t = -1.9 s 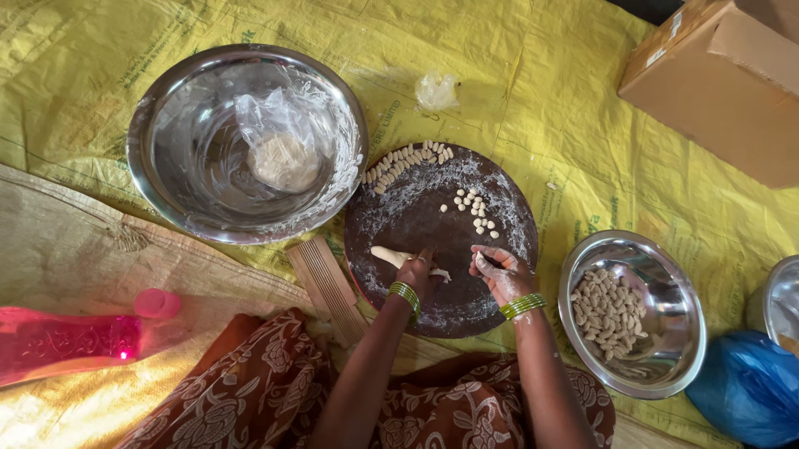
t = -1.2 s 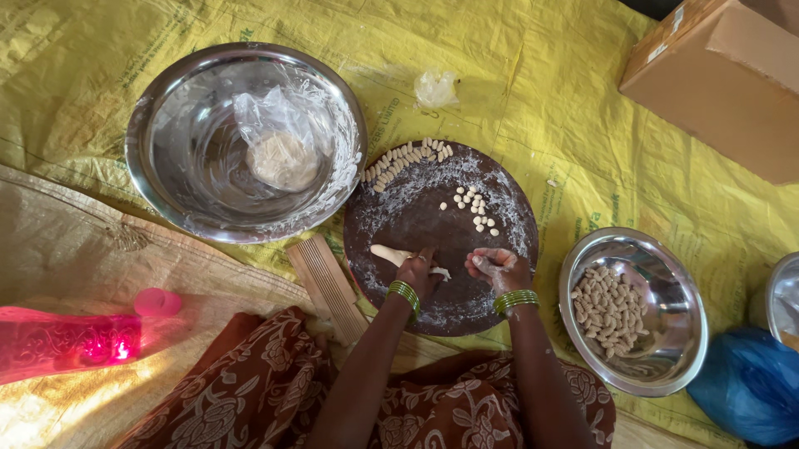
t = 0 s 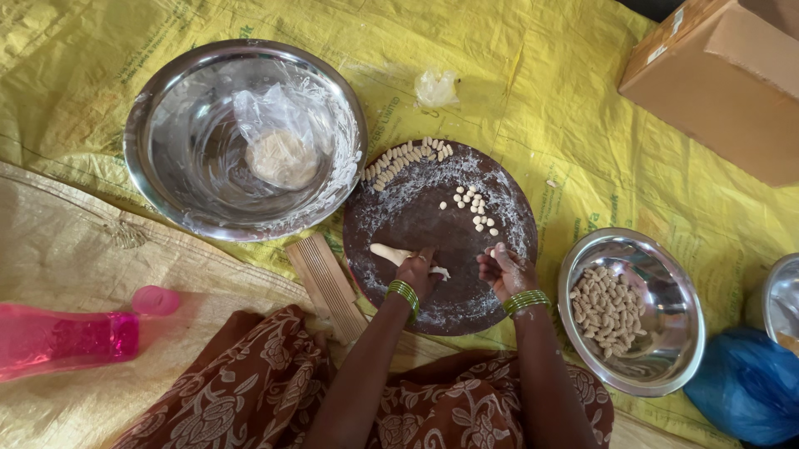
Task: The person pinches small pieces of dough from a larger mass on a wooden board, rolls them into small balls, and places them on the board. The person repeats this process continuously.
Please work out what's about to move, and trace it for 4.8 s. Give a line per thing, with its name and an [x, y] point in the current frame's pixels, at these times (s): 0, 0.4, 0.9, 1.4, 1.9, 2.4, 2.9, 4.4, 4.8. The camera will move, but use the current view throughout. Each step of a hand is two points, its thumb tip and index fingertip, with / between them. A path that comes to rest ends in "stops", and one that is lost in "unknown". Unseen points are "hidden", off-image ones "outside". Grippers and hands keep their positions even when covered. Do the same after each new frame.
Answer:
small dough ball: hidden hidden hidden hidden hidden hidden [453, 267] [484, 254] [479, 248]
right hand: [500, 246]/[489, 252] [500, 249]/[490, 247] [500, 254]/[497, 248] [443, 267]/[444, 252] [449, 267]/[445, 258] [451, 260]/[452, 254] [449, 268]/[445, 261] [488, 251]/[489, 239] [490, 251]/[488, 239]

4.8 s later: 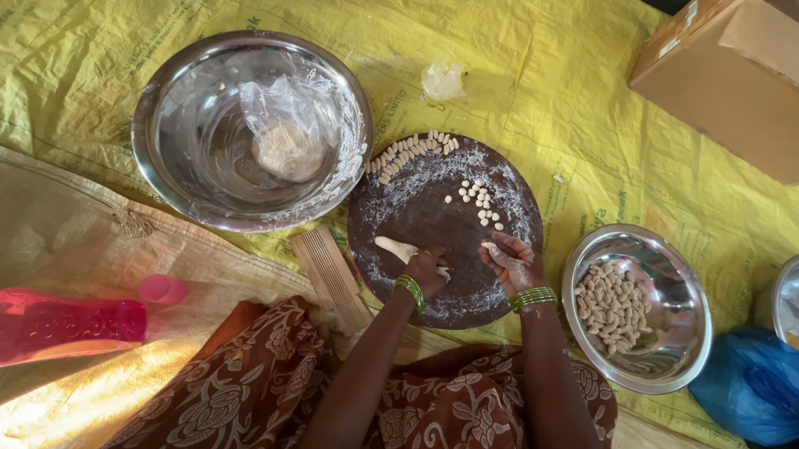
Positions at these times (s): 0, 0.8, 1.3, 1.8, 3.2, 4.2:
small dough ball: [486, 244] [515, 244] [509, 246] [516, 244] [501, 246] [501, 246]
left hand: [443, 274]/[450, 250] [444, 275]/[447, 248] [444, 274]/[448, 250] [442, 271]/[450, 251] [443, 259]/[438, 251] [432, 266]/[431, 263]
right hand: [496, 248]/[495, 236] [532, 237]/[519, 240] [520, 243]/[513, 242] [524, 244]/[517, 238] [456, 267]/[459, 246] [500, 245]/[496, 240]

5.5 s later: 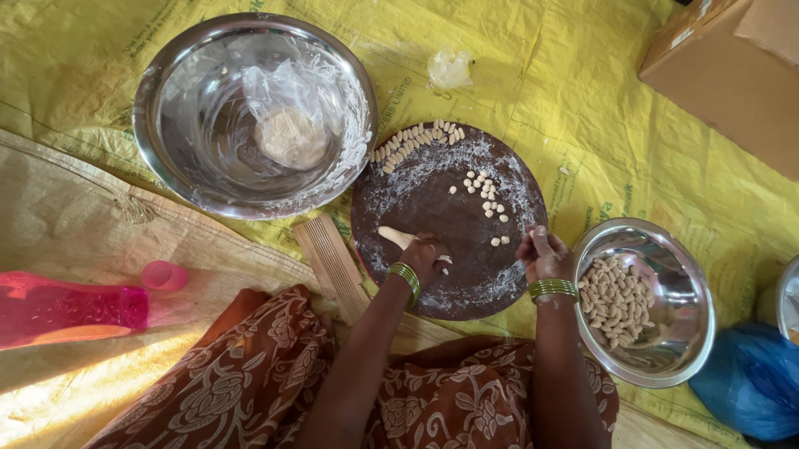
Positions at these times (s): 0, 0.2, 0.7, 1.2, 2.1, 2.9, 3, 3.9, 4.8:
small dough ball: [539, 232] [489, 252] [451, 254] [450, 258] [524, 233] [530, 235] [533, 236] [514, 251] [514, 240]
left hand: [445, 265]/[447, 261] [443, 255]/[445, 247] [441, 246]/[439, 237] [441, 246]/[440, 237] [442, 252]/[444, 244] [442, 253]/[443, 245] [442, 252]/[444, 246] [437, 268]/[444, 251] [431, 257]/[443, 236]
right hand: [535, 228]/[528, 229] [489, 245]/[487, 246] [444, 253]/[452, 247] [452, 259]/[453, 257] [529, 231]/[529, 226] [536, 234]/[536, 229] [535, 235]/[537, 229] [513, 251]/[519, 250] [445, 259]/[449, 252]

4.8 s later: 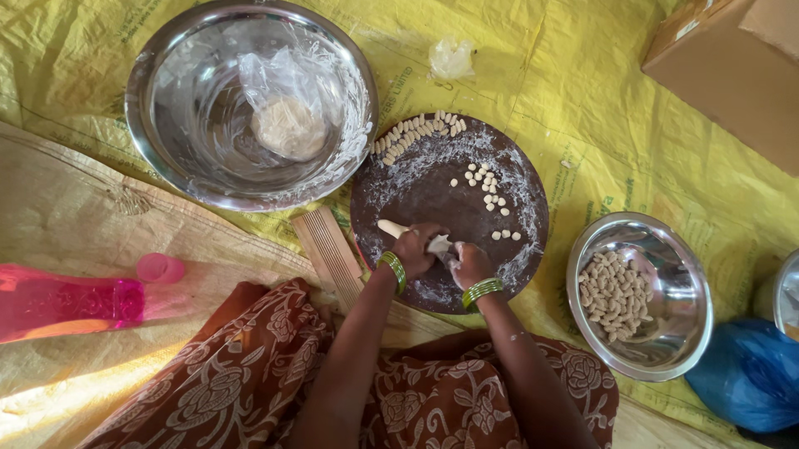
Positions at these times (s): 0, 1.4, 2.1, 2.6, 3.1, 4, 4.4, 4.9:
small dough ball: hidden [562, 235] [550, 231] [537, 233] [508, 251] stops
small dough ball: hidden hidden hidden hidden hidden [448, 261] [496, 241] [463, 251]
right hand: [446, 255]/[450, 248] [568, 226]/[559, 230] [553, 226]/[545, 226] [549, 229]/[540, 228] [508, 244]/[518, 239] [451, 264]/[452, 259] [499, 239]/[498, 236] [451, 257]/[460, 255]

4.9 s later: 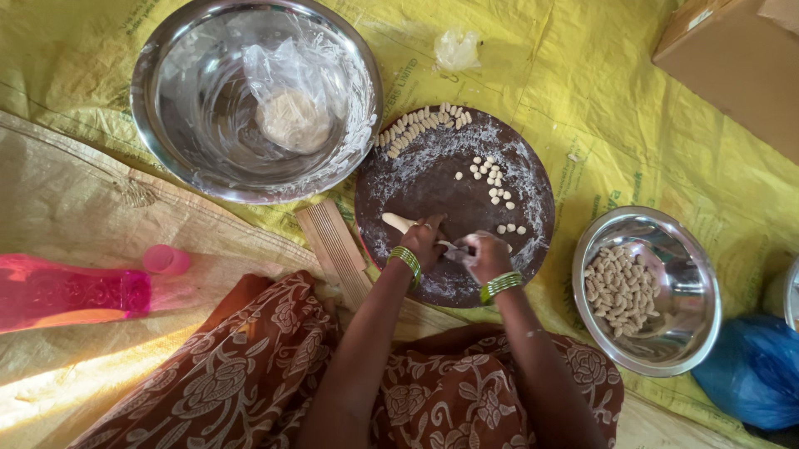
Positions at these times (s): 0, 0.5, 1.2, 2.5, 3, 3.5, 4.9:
small dough ball: [466, 244] [477, 243] [502, 228] [516, 233] [505, 229] [462, 243] [574, 232]
left hand: [442, 247]/[443, 215] [442, 246]/[441, 215] [439, 247]/[441, 217] [440, 249]/[446, 225] [444, 253]/[454, 233] [456, 244]/[458, 235] [452, 237]/[449, 234]
right hand: [454, 251]/[463, 249] [476, 242]/[475, 243] [508, 231]/[505, 221] [527, 226]/[519, 227] [510, 232]/[504, 222] [467, 240]/[467, 233] [579, 221]/[571, 227]

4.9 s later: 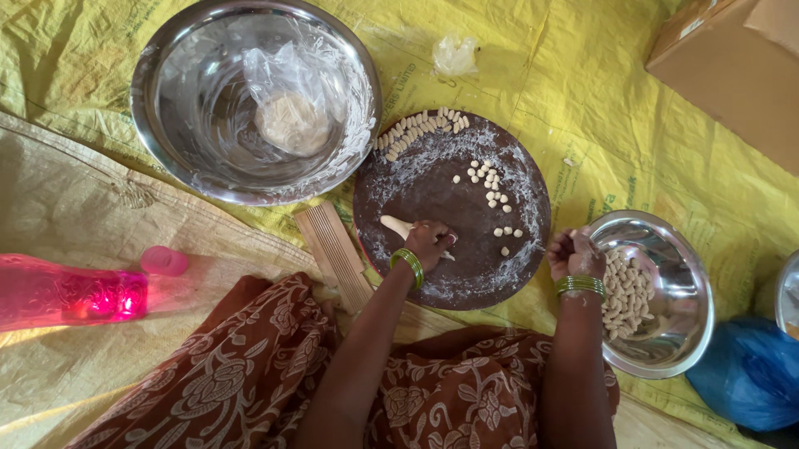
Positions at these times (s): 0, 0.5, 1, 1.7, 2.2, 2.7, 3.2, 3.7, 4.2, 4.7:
small dough ball: [573, 233] [555, 231] [535, 242] [524, 240] stops
small dough ball: hidden hidden hidden hidden hidden hidden [474, 239] [554, 220] stops
left hand: [452, 238]/[449, 235] [452, 240]/[451, 237] [454, 241]/[454, 237] [452, 244]/[442, 219] [441, 254]/[444, 241] [442, 239]/[441, 229] [439, 243]/[442, 237] stops
right hand: [578, 223]/[570, 229] [560, 226]/[553, 229] [533, 241]/[532, 236] [459, 248]/[460, 234] [476, 240]/[477, 235] [450, 245]/[455, 236] [483, 239]/[478, 237] [557, 225]/[557, 216] [556, 220]/[553, 215] [550, 219]/[549, 214]

